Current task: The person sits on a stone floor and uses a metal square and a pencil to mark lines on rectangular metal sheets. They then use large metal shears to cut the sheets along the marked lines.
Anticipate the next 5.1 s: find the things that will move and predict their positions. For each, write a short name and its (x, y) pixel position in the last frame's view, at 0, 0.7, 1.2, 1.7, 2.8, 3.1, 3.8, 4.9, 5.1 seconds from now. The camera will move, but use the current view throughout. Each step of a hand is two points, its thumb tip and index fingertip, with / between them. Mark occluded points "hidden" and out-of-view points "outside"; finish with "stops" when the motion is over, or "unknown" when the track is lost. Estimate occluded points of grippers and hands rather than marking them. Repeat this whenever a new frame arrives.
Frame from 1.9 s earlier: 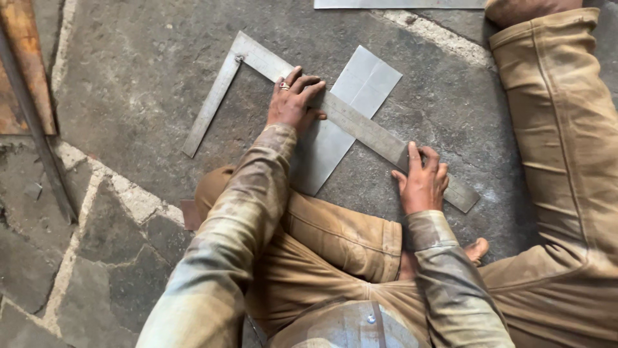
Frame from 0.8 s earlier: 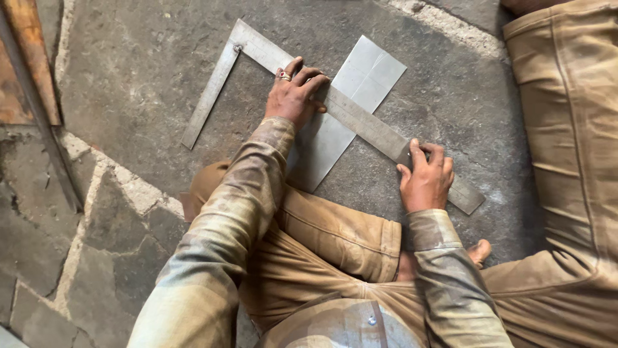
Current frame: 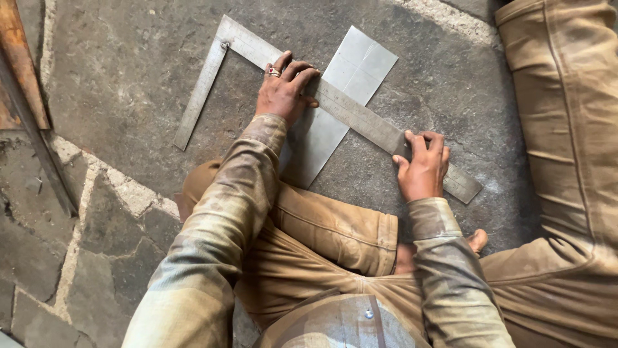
L-shaped metal square: (325, 96) (265, 61) (258, 60) (315, 96) (316, 122) (316, 122) (317, 121) stops
left hand: (315, 105)/(317, 72) (322, 107)/(304, 63) (321, 108)/(300, 63) (317, 117)/(301, 70) (299, 127)/(309, 97) (298, 128)/(309, 99) (302, 129)/(310, 102) (301, 128)/(310, 98) (316, 137)/(308, 92)
right hand: (395, 159)/(408, 134) (331, 77)/(318, 71) (330, 80)/(321, 73) (410, 123)/(400, 109) (384, 185)/(395, 161) (383, 187)/(395, 162) (386, 186)/(396, 161) (387, 188)/(397, 167) (388, 188)/(400, 165)

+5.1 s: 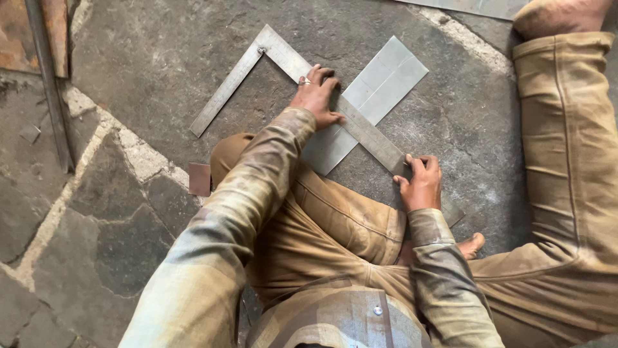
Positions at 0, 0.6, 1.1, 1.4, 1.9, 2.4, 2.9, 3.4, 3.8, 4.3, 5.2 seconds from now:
L-shaped metal square: (343, 108) (281, 77) (282, 77) (334, 104) (336, 122) (343, 121) (337, 119) (335, 119) (317, 90) (315, 90) (337, 103)
small thin marking pencil: hidden (340, 99) (387, 137) hidden hidden hidden hidden hidden (429, 173) (368, 110) hidden
left hand: (337, 123)/(336, 83) (337, 128)/(313, 65) (338, 126)/(310, 64) (329, 122)/(323, 78) (313, 123)/(326, 98) (317, 120)/(334, 98) (315, 118)/(329, 99) (308, 120)/(327, 99) (357, 141)/(340, 113) (350, 122)/(343, 104) (366, 148)/(347, 134)
right hand: (395, 179)/(408, 157) (349, 106)/(339, 96) (388, 131)/(381, 131) (426, 160)/(426, 145) (419, 195)/(431, 169) (419, 196)/(428, 171) (418, 194)/(426, 170) (417, 191)/(423, 166) (431, 176)/(425, 162) (374, 115)/(365, 109) (420, 186)/(428, 156)

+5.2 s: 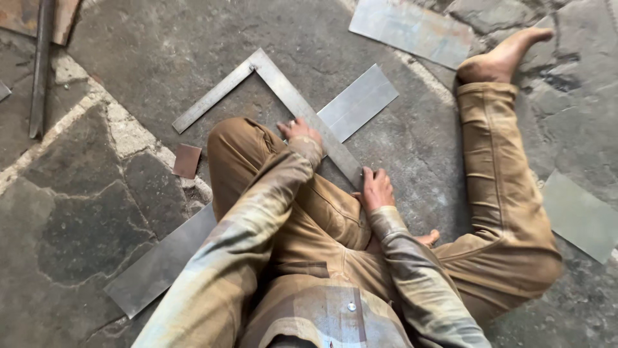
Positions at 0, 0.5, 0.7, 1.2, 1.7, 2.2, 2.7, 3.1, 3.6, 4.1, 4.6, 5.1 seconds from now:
L-shaped metal square: (301, 108) (309, 138) (328, 86) (342, 66) (325, 101) (327, 102) (331, 101) (331, 102) (332, 102) (335, 102) (318, 61) (314, 63)
long metal sheet strip: (333, 124) (299, 189) (291, 195) (248, 140) (278, 122) stops
left hand: (317, 149)/(305, 135) (307, 164)/(291, 141) (305, 181)/(292, 136) (295, 135)/(305, 109) (307, 98)/(324, 76) (310, 94)/(326, 77) (315, 94)/(331, 77) (316, 97)/(330, 79) (315, 97)/(331, 80) (316, 91)/(336, 73) (347, 124)/(334, 71) (344, 124)/(331, 72)
right hand: (356, 192)/(367, 168) (378, 200)/(381, 175) (393, 195)/(399, 171) (394, 185)/(402, 160) (361, 186)/(383, 161) (366, 180)/(383, 161) (367, 180)/(382, 162) (368, 181)/(382, 163) (369, 179)/(384, 161) (371, 179)/(385, 161) (363, 118)/(362, 103) (359, 111)/(355, 107)

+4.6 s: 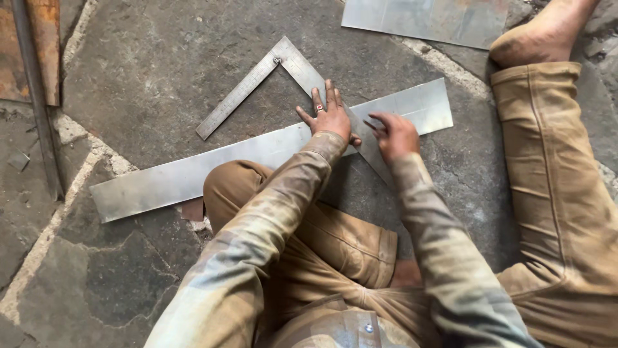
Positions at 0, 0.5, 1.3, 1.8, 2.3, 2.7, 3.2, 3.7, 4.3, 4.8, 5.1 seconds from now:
L-shaped metal square: (314, 82) (309, 86) (332, 109) (444, 23) outside (307, 71) (304, 132) (310, 129) (311, 128) (307, 127) (305, 125)
long metal sheet strip: (275, 151) (275, 151) (261, 173) (261, 154) (294, 52) (287, 69) stops
left hand: (360, 146)/(334, 88) (357, 146)/(331, 91) (329, 175)/(317, 119) (316, 164)/(329, 99) (296, 82)/(336, 55) (275, 85)/(287, 67) (259, 135)/(262, 121) (261, 132)/(260, 125) (264, 134)/(264, 119) stops
right hand: (378, 134)/(373, 117) (371, 127)/(366, 123) (414, 195)/(425, 170) (472, 164)/(495, 126) (466, 134)/(483, 95) (427, 148)/(419, 120) (409, 152)/(410, 121) (413, 143)/(412, 116) (415, 143)/(416, 116) (408, 140)/(410, 114) (405, 141)/(409, 114)

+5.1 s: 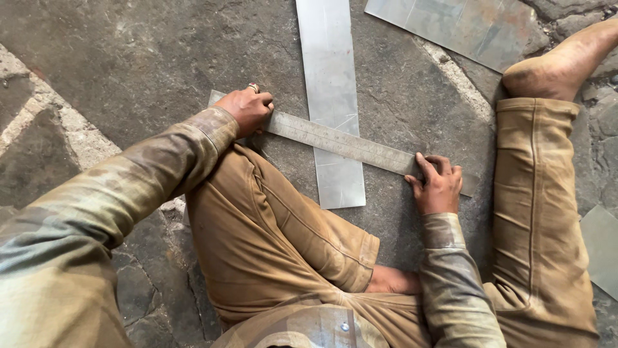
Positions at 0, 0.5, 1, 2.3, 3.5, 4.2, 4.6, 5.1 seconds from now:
L-shaped metal square: (311, 133) (304, 131) (283, 127) (320, 169) outside outside stops
long metal sheet strip: (329, 77) (329, 77) (329, 77) (329, 77) (240, 100) (191, 266) (193, 297) (193, 297)
left hand: (259, 125)/(261, 112) (259, 124)/(264, 109) (306, 155)/(314, 128) (303, 156)/(307, 145) (339, 221)/(304, 185) (146, 169)/(146, 141) outside (44, 217)/(24, 203)
right hand: (405, 179)/(417, 155) (408, 176)/(419, 154) (412, 177)/(415, 153) (413, 164)/(412, 152) outside (450, 228)/(480, 180) (295, 247)/(307, 214) (234, 179)/(234, 180)

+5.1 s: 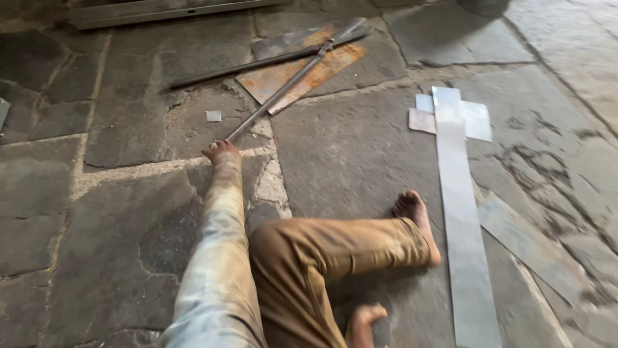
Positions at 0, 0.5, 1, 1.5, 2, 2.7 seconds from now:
large long-handled metal shears: (290, 77) (299, 81) (314, 47) (384, 122) (380, 166) (432, 138)
left hand: (231, 154)/(227, 140) (237, 160)/(231, 152) (280, 74)/(278, 69) (423, 85)/(430, 87) (389, 259)/(395, 261) (493, 314)/(506, 310)
right hand: (418, 204)/(411, 206) (423, 207)/(423, 214) (447, 337)/(458, 315) (444, 286)/(441, 267) (489, 267)/(489, 260) outside

